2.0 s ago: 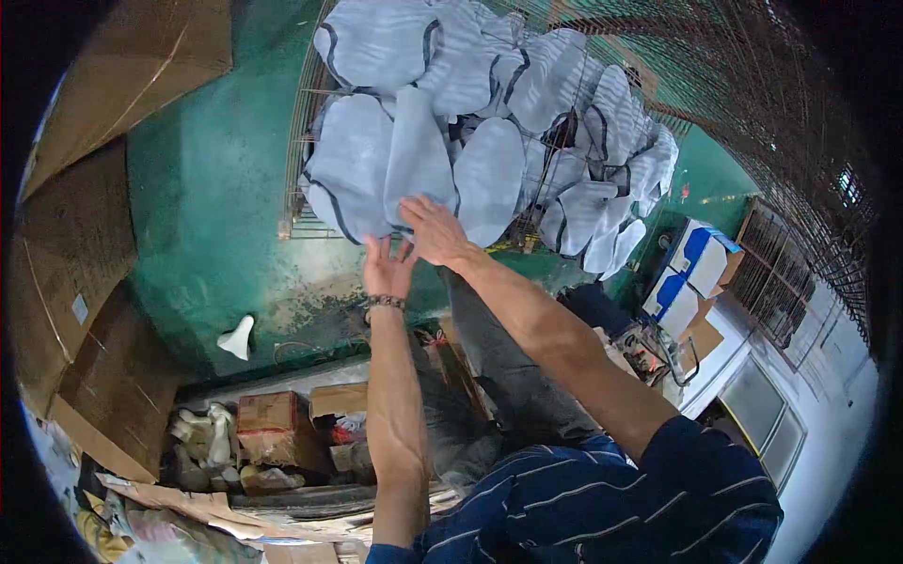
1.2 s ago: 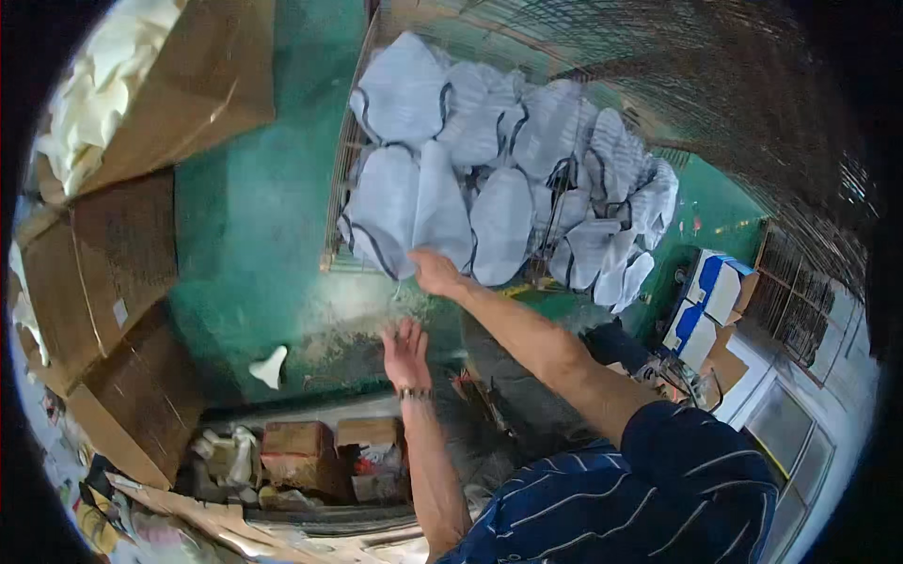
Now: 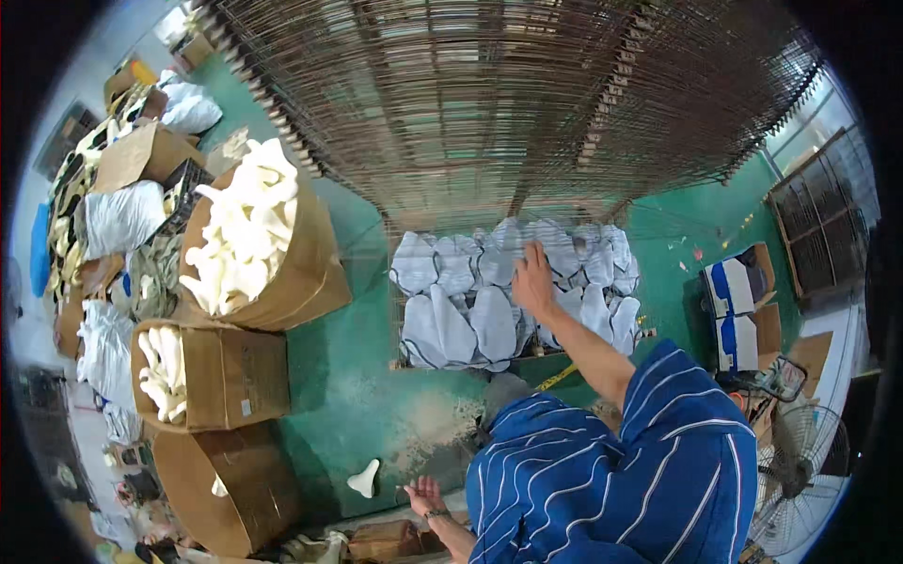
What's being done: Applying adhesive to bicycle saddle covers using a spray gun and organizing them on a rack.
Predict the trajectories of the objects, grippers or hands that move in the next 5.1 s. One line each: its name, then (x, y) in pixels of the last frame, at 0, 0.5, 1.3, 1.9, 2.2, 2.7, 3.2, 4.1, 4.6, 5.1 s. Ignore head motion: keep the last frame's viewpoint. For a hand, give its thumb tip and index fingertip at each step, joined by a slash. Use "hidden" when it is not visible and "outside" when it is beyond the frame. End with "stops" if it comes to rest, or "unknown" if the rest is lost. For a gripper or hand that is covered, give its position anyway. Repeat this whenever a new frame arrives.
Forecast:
wire rack shelf: (511, 261) (499, 295) (564, 313) (611, 327) (611, 327) (611, 327) (611, 327) hidden hidden hidden
left hand: (401, 485)/(413, 479) (417, 552)/(413, 539) outside (610, 559)/(603, 555) (591, 520)/(572, 521) (608, 518)/(586, 518) (599, 519)/(581, 514) outside outside outside
right hand: (518, 275)/(522, 264) (511, 379)/(514, 374) (386, 465)/(387, 461) (414, 497)/(414, 495) (483, 523)/(481, 522) (579, 559)/outside outside outside outside outside

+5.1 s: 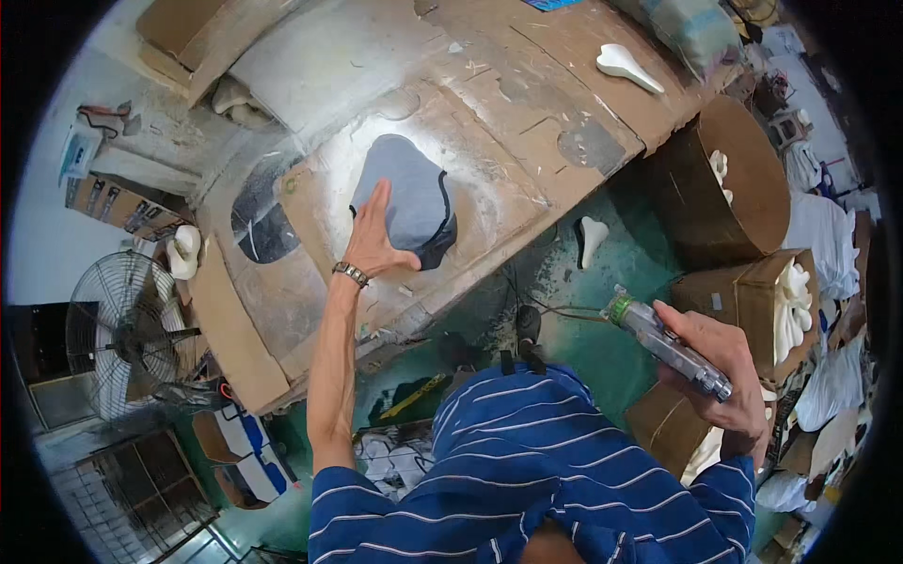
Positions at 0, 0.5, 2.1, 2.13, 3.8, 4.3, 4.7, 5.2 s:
metal spray gun with green collar: (666, 344) (565, 363) outside outside (614, 311) (601, 321) (639, 340) (655, 389)
left hand: (420, 261)/(386, 180) (384, 345)/(385, 332) (374, 232)/(363, 217) (379, 227)/(368, 212) (418, 411)/(421, 415) (405, 378)/(408, 377) (416, 395)/(419, 390) (359, 312)/(357, 306)
right hand: (657, 383)/(658, 303) (612, 398)/(575, 301) (511, 560)/(490, 523) (516, 557)/(499, 519) (634, 361)/(619, 260) (615, 362)/(606, 266) (648, 388)/(651, 291) (654, 400)/(648, 331)

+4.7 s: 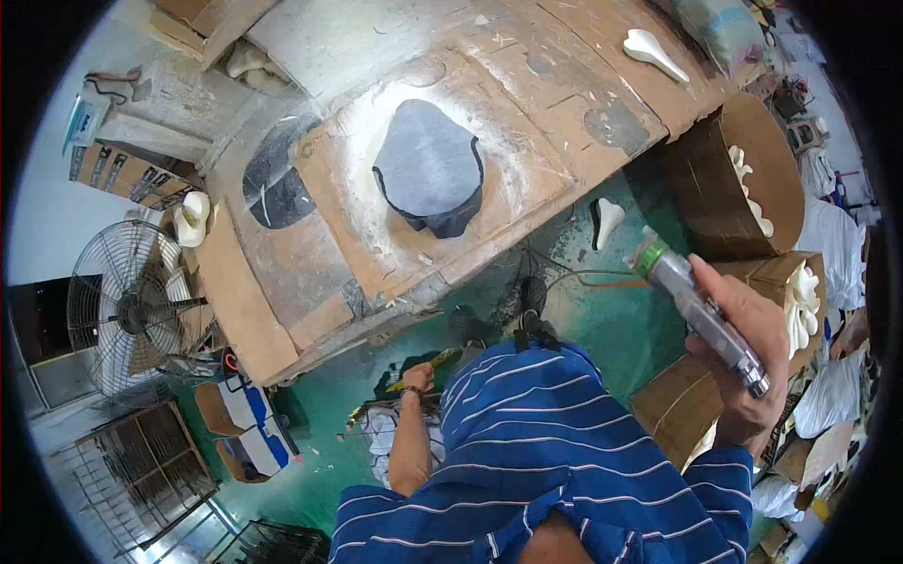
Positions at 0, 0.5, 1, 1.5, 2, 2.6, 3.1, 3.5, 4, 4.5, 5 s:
metal spray gun with green collar: (697, 310) (700, 364) (739, 325) (740, 289) (725, 280) (725, 276) (622, 300) (449, 459) (469, 535) (614, 472) (699, 371)
gray saddle cover with black trim: (427, 159) (427, 159) (427, 159) (459, 120) (524, 69) stops
left hand: (427, 368)/(430, 364) (376, 279)/(374, 273) (402, 205)/(395, 191) (406, 83)/(396, 77) (522, 107)/(499, 83) (434, 362)/(431, 365) (433, 374)/(437, 372) (423, 367)/(427, 365) (413, 332)/(414, 329) (404, 182)/(394, 169) (391, 190)/(385, 173)
right hand: (697, 363)/(699, 265) (693, 378)/(696, 305) (748, 365)/(735, 284) (755, 343)/(737, 253) (733, 318)/(727, 249) (732, 306)/(715, 238) (627, 348)/(612, 234) (480, 472)/(409, 386) (484, 546)/(460, 500) (609, 492)/(626, 429) (689, 404)/(706, 323)

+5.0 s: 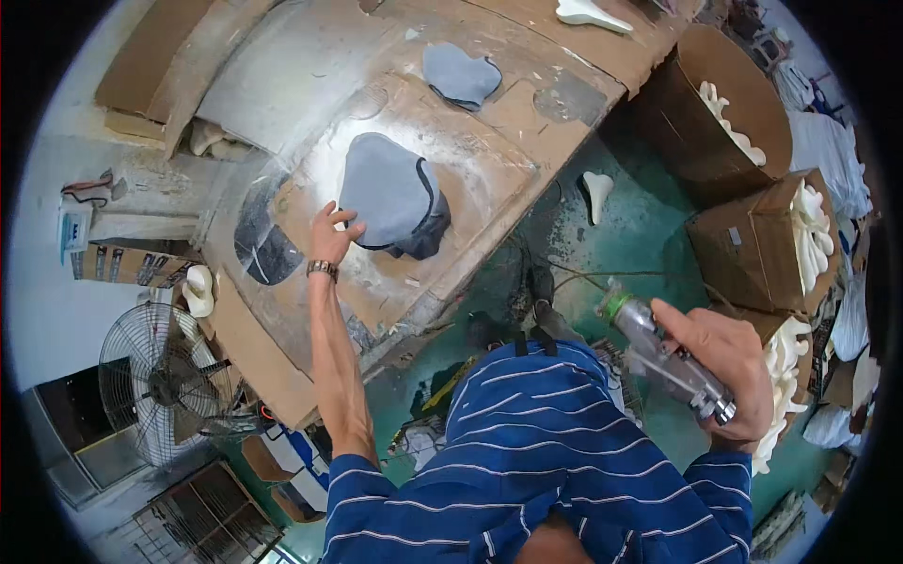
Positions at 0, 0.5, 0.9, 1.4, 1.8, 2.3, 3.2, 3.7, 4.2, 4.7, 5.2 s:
metal spray gun with green collar: (663, 355) (624, 296) (591, 274) (625, 360) (622, 372) (680, 279) (701, 244) (684, 230) (637, 247) (438, 407) (429, 535)
gray saddle cover with black trim: (385, 190) (385, 190) (385, 190) (385, 190) (385, 190) (385, 190) (503, 27) (515, 80) stops
left hand: (360, 227)/(352, 212) (389, 342)/(382, 335) (436, 380)/(436, 376) (434, 369)/(434, 365) (375, 319)/(370, 314) (370, 245)/(357, 233) (496, 52)/(478, 47) (513, 277)/(508, 260) (453, 383)/(457, 380) (439, 355)/(439, 350) (365, 291)/(364, 282)
right hand: (662, 391)/(659, 302) (627, 327)/(597, 230) (597, 330)/(576, 216) (625, 403)/(620, 288) (623, 380)/(586, 307) (699, 341)/(672, 232) (701, 274)/(694, 208) (692, 261)/(669, 187) (639, 280)/(620, 198) (471, 443)/(401, 352) (451, 545)/(405, 504)

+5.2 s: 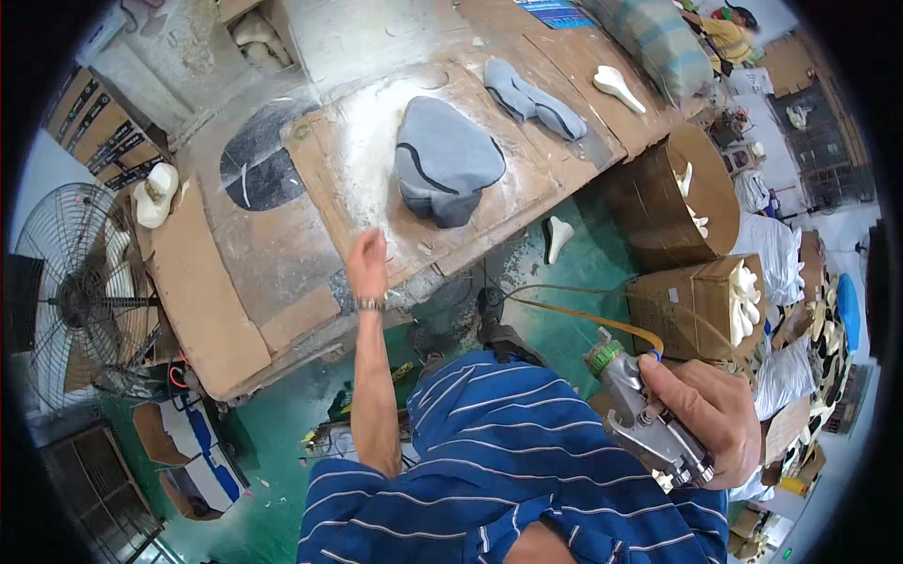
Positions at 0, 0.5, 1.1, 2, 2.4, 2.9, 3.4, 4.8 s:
metal spray gun with green collar: (645, 413) (695, 352) (717, 239) (715, 251) (712, 280) (709, 208) (676, 206) (670, 207)
gray saddle cover with black trim: (556, 114) (556, 114) (556, 114) (556, 114) (556, 114) (556, 114) (556, 114) (545, 76)
gray saddle cover with black trim: (451, 147) (451, 147) (451, 147) (451, 147) (451, 147) (482, 128) (567, 28) (555, 75)
left hand: (382, 239)/(378, 232) (433, 156)/(418, 145) (385, 171)/(368, 162) (380, 273)/(373, 265) (425, 183)/(416, 166) (447, 126)/(444, 118) (557, 22)/(551, 14) (535, 94)/(522, 67)
right hand: (643, 436)/(653, 354) (686, 388)/(688, 320) (710, 276)/(701, 222) (714, 279)/(701, 227) (721, 312)/(701, 259) (705, 247)/(696, 196) (672, 239)/(668, 204) (670, 237)/(662, 203)

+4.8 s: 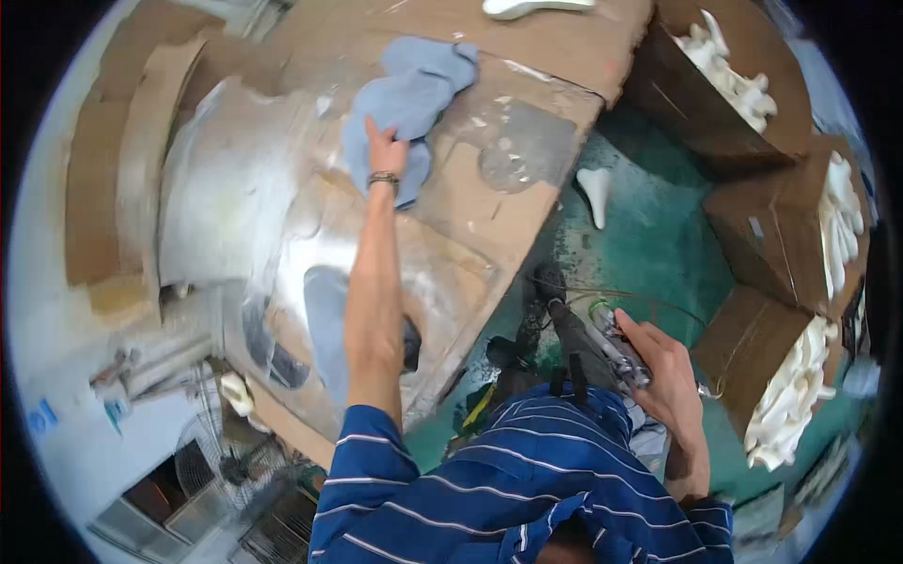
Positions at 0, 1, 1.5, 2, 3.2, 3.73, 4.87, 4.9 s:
metal spray gun with green collar: (618, 345) (466, 507) (411, 275) (419, 285) (422, 273) (490, 479) outside outside
left hand: (410, 139)/(372, 114) (378, 365)/(341, 339) (390, 386)/(337, 339) (381, 375)/(333, 337) (409, 370)/(341, 329) (402, 370)/(335, 328) (476, 432)/(472, 426) (474, 432)/(470, 426)
right hand: (634, 372)/(619, 313) (508, 500)/(459, 465) (435, 267)/(411, 246) (417, 338)/(411, 342) (458, 267)/(452, 255) (567, 446)/(525, 415) outside outside

